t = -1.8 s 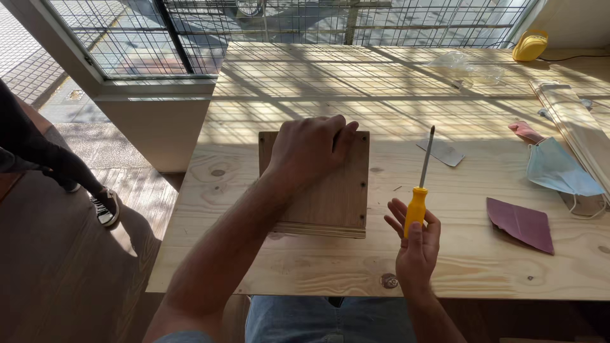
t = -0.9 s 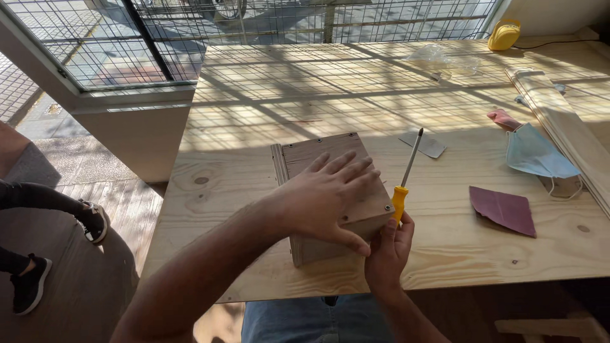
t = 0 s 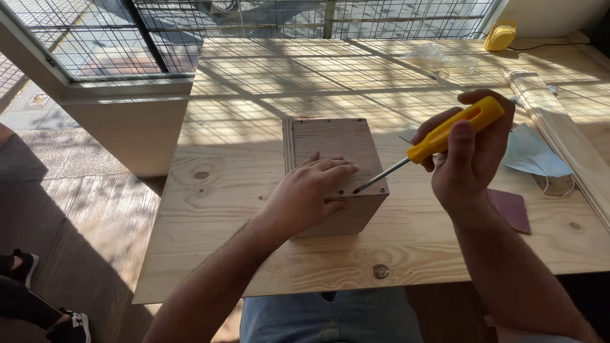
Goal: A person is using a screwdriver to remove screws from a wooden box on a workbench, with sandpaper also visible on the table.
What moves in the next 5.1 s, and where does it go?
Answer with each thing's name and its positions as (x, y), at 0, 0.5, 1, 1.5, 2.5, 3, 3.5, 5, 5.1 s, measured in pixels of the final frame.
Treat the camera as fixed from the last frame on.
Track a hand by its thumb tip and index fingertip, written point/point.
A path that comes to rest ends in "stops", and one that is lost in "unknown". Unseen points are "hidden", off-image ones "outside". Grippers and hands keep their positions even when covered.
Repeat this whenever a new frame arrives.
yellow-handled screwdriver: (424, 150) (334, 141) (331, 146) (326, 147) (323, 153) (326, 150) (326, 148) (326, 143) (329, 148)
left hand: (346, 208)/(357, 169) (320, 213)/(320, 167) (338, 218)/(330, 167) (312, 153)/(334, 152) (314, 155)/(335, 167) (320, 151)/(336, 165) (327, 156)/(335, 157) (332, 154)/(332, 145) (319, 153)/(340, 147)
right hand: (466, 119)/(461, 109) (345, 104)/(348, 92) (329, 117)/(336, 98) (329, 128)/(302, 54) (302, 109)/(343, 119) (299, 101)/(352, 117) (292, 113)/(344, 102) (305, 114)/(331, 104) (317, 131)/(331, 124)

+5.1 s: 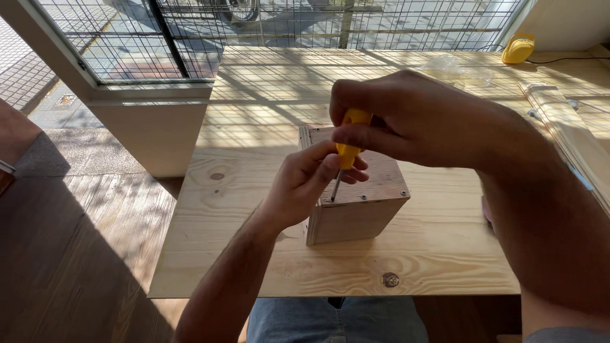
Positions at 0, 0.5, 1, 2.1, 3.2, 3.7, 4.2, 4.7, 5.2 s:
left hand: (337, 159)/(357, 154) (332, 162)/(359, 155) (336, 161)/(354, 164) (358, 169)/(344, 154) (343, 170)/(352, 152) (352, 175)/(334, 168) (354, 166)/(338, 154) (337, 159)/(355, 150) (356, 176)/(340, 163)
right hand: (337, 137)/(350, 131) (333, 152)/(339, 148) (333, 139)/(326, 118) (326, 130)/(359, 108) (337, 170)/(339, 108) (327, 158)/(336, 105) (330, 133)/(351, 113) (334, 132)/(333, 108) (326, 151)/(334, 108)

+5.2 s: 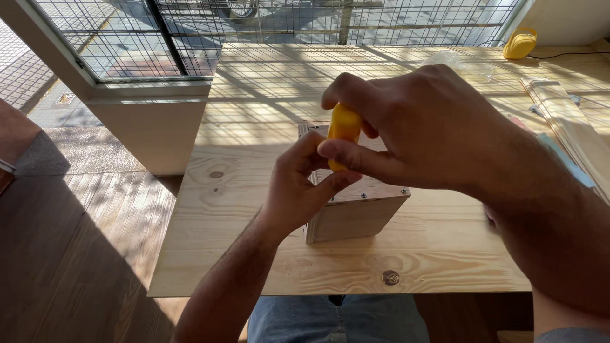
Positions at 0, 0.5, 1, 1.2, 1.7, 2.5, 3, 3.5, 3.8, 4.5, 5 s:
yellow-handled screwdriver: (339, 154) (357, 145) (345, 143) (351, 139) (352, 144) (379, 104) (391, 132) (396, 141) (394, 144) (383, 145) (385, 146)
small metal screw: (332, 199) (336, 194) (332, 194) (333, 194) (334, 194) hidden hidden hidden (255, 143) stops
left hand: (357, 174)/(341, 161) (334, 198)/(335, 192) (339, 197)/(328, 194) (342, 197)/(327, 195) (340, 198)/(333, 191) (297, 157)/(296, 157) (260, 155)/(255, 154) (257, 144)/(251, 136) (315, 133)/(310, 113) (382, 171)/(393, 178) (382, 169)/(394, 178)
right hand: (327, 149)/(334, 105) (333, 164)/(362, 120) (339, 145)/(331, 84) (326, 152)/(346, 106) (331, 138)/(329, 94) (390, 88)/(410, 18) (391, 116)/(401, 74) (396, 124)/(403, 84) (394, 126)/(402, 89) (365, 120)/(374, 72) (376, 106)/(398, 101)

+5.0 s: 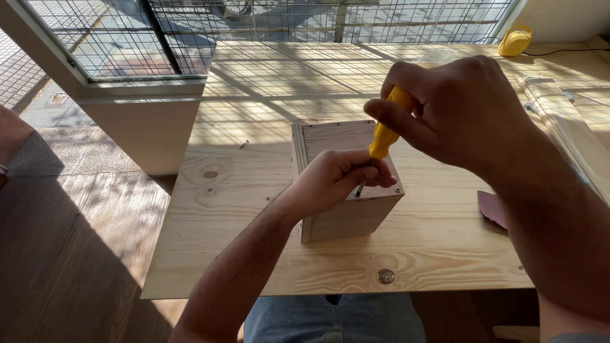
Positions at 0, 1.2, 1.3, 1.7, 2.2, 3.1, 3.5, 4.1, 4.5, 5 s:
left hand: (377, 168)/(389, 178) (367, 171)/(379, 171) (368, 172)/(379, 170) (376, 181)/(373, 179) (377, 178)/(376, 173) (375, 175)/(375, 168) (371, 176)/(375, 169) (372, 175)/(379, 174) (368, 171)/(385, 161) (368, 169)/(385, 158)
right hand: (371, 104)/(393, 99) (383, 119)/(377, 97) (376, 118)/(401, 104) (380, 127)/(391, 117) (384, 133)/(368, 95) (385, 122)/(372, 86) (380, 124)/(383, 101) (385, 120)/(378, 98) (385, 138)/(372, 94) (374, 124)/(367, 81)

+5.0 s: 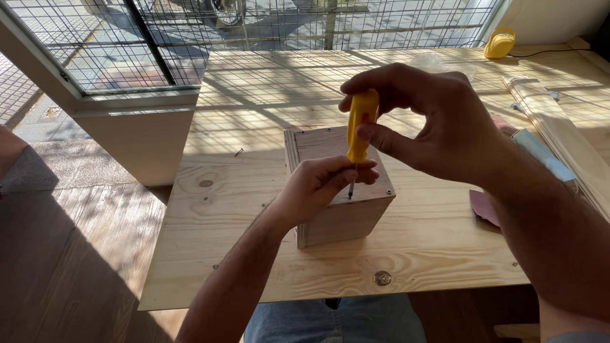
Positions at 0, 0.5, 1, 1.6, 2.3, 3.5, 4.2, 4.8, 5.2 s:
yellow-handled screwdriver: (358, 148) (368, 150) (369, 148) (361, 148) (360, 146) (374, 148) (434, 153) (471, 165) (454, 149)
left hand: (356, 173)/(372, 162) (361, 176)/(374, 166) (369, 180)/(368, 168) (356, 174)/(370, 167) (362, 184)/(357, 175) (373, 192)/(359, 181) (359, 197)/(353, 189) (246, 156)/(245, 156) (252, 142)/(252, 136)
right hand: (356, 131)/(347, 91) (372, 127)/(361, 95) (365, 126)/(380, 85) (368, 122)/(358, 89) (364, 130)/(387, 85) (353, 135)/(366, 69) (440, 124)/(465, 72) (492, 130)/(520, 103) (469, 111)/(493, 101)

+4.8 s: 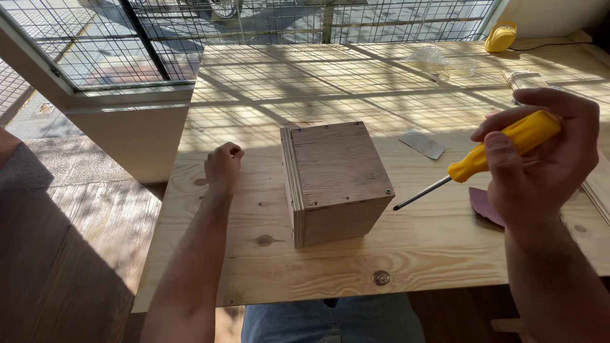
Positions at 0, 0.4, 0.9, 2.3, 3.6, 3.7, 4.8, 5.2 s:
yellow-handled screwdriver: (471, 165) (453, 147) (440, 143) (403, 151) (406, 161) (406, 161) (482, 149) (448, 167)
left hand: (241, 153)/(240, 153) (246, 139)/(246, 132) (342, 211)/(344, 198) (395, 183)/(404, 176) (385, 193)/(392, 187) (387, 195)/(384, 188) (378, 199)/(371, 199) (375, 197)/(370, 196)
right hand: (494, 127)/(524, 100) (469, 108)/(495, 97) (454, 105)/(469, 93) (403, 123)/(416, 83) (409, 155)/(405, 92) (392, 163)/(401, 98) (507, 135)/(510, 121) (473, 153)/(465, 144)

